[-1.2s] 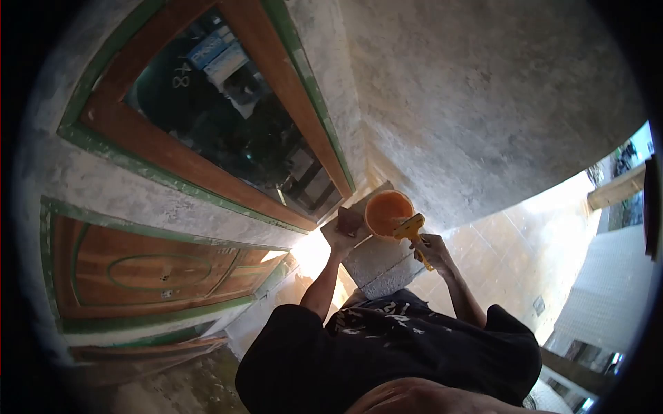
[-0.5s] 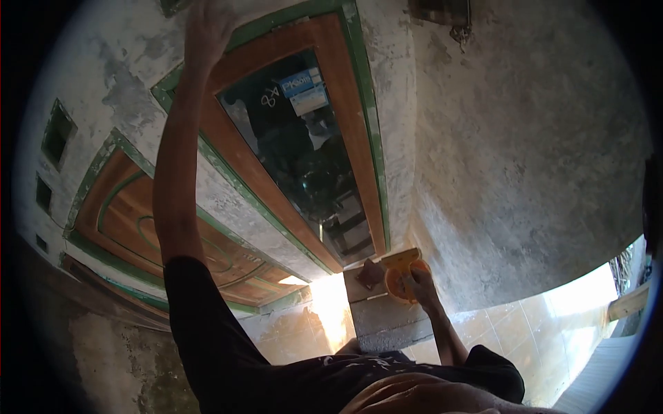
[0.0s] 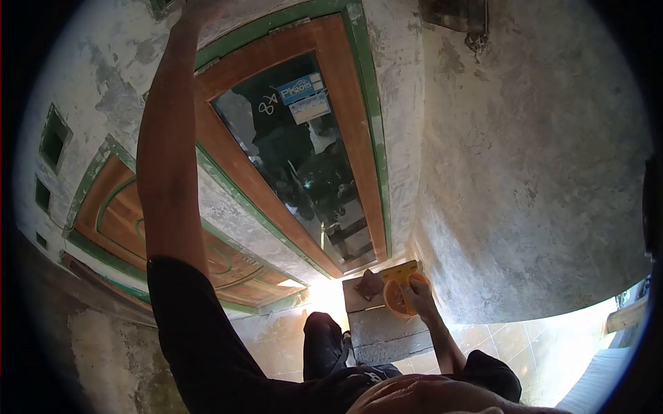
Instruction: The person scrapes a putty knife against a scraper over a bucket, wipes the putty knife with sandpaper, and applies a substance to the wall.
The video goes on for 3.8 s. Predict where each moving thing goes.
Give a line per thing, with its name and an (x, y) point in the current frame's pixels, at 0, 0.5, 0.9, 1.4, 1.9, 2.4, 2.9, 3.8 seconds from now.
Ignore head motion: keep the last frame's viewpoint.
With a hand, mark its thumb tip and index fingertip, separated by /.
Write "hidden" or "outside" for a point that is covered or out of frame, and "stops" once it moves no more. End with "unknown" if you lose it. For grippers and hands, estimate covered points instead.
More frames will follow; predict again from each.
yellow plastic scraper: (402, 278) (401, 278) (408, 274) (383, 239) (359, 211) (393, 156) (415, 267) (411, 291)
left hand: outside outside outside outside outside outside outside (375, 289)/(363, 272)
right hand: (403, 284)/(399, 289) (401, 285)/(396, 290) (406, 282)/(401, 286) (383, 244)/(378, 249) (354, 217)/(349, 225) (390, 159)/(379, 168) (413, 269)/(412, 273) (407, 292)/(406, 295)

